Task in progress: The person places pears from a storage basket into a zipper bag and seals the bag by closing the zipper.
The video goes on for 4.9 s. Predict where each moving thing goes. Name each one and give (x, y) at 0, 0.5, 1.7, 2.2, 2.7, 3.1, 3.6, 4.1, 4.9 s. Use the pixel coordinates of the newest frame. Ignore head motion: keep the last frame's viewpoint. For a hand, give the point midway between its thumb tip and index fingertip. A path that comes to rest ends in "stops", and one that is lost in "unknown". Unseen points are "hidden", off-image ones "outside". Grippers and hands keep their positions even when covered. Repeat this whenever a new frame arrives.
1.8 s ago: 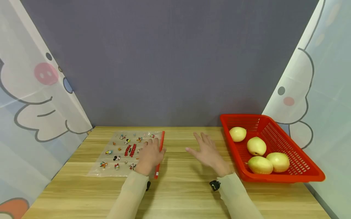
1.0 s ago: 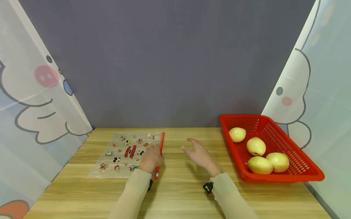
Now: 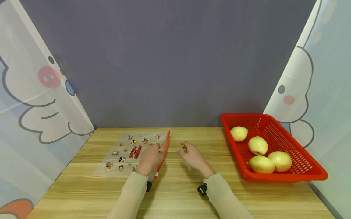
clear zipper bag with red zip: (134, 153) (140, 152) (149, 153) (149, 151) (150, 147) (164, 150) (164, 147) (168, 148) (171, 150)
left hand: (159, 154) (162, 152) (174, 149) (174, 146) (169, 139) (161, 137) (154, 136) (152, 137) (156, 140)
right hand: (177, 148) (176, 150) (180, 151) (181, 150) (183, 148) (186, 147) (191, 142) (196, 137) (199, 133)

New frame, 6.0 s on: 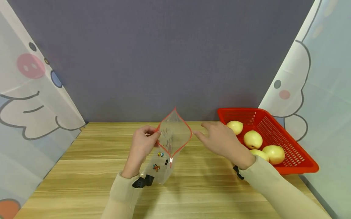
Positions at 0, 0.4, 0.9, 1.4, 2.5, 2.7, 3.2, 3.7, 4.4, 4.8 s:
yellow-green pear: (260, 156) (260, 156) (260, 156) (260, 156) (260, 156) (260, 156) (256, 158) (255, 157) (257, 147) (255, 142)
right hand: (199, 130) (212, 133) (222, 132) (236, 135) (247, 151) (247, 153) (248, 160) (250, 160) (249, 145) (249, 140)

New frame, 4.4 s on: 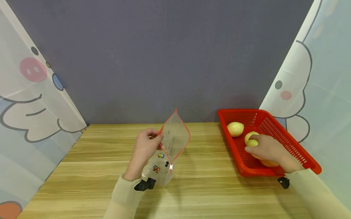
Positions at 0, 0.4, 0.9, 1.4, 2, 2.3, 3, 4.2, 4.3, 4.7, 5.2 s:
clear zipper bag with red zip: (168, 148) (168, 149) (167, 149) (168, 149) (168, 149) (167, 149) (167, 149) (166, 154) stops
yellow-green pear: (257, 148) (255, 143) (251, 138) (243, 133) (229, 127) (225, 124) (206, 119) (176, 130) (176, 131) (177, 135) (177, 137)
right hand: (250, 147) (249, 141) (246, 137) (239, 131) (224, 124) (219, 122) (199, 118) (167, 132) (167, 133) (169, 137) (168, 139)

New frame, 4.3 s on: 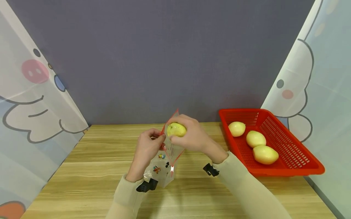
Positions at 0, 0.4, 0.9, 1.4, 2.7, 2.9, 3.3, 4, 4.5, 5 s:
yellow-green pear: (177, 131) (177, 135) (177, 137) (176, 138) (165, 152) stops
right hand: (168, 133) (170, 137) (169, 139) (169, 141) (171, 135) (172, 134) (174, 133) unknown

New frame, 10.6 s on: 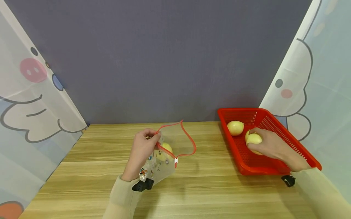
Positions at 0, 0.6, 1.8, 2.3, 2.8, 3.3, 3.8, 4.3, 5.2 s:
pale yellow pear: (256, 144) (252, 140) (234, 134) (223, 133) (212, 132) (200, 135) (192, 137) (184, 141) (165, 164)
right hand: (252, 141) (245, 138) (227, 131) (215, 129) (205, 128) (193, 132) (184, 135) (175, 140) (169, 144)

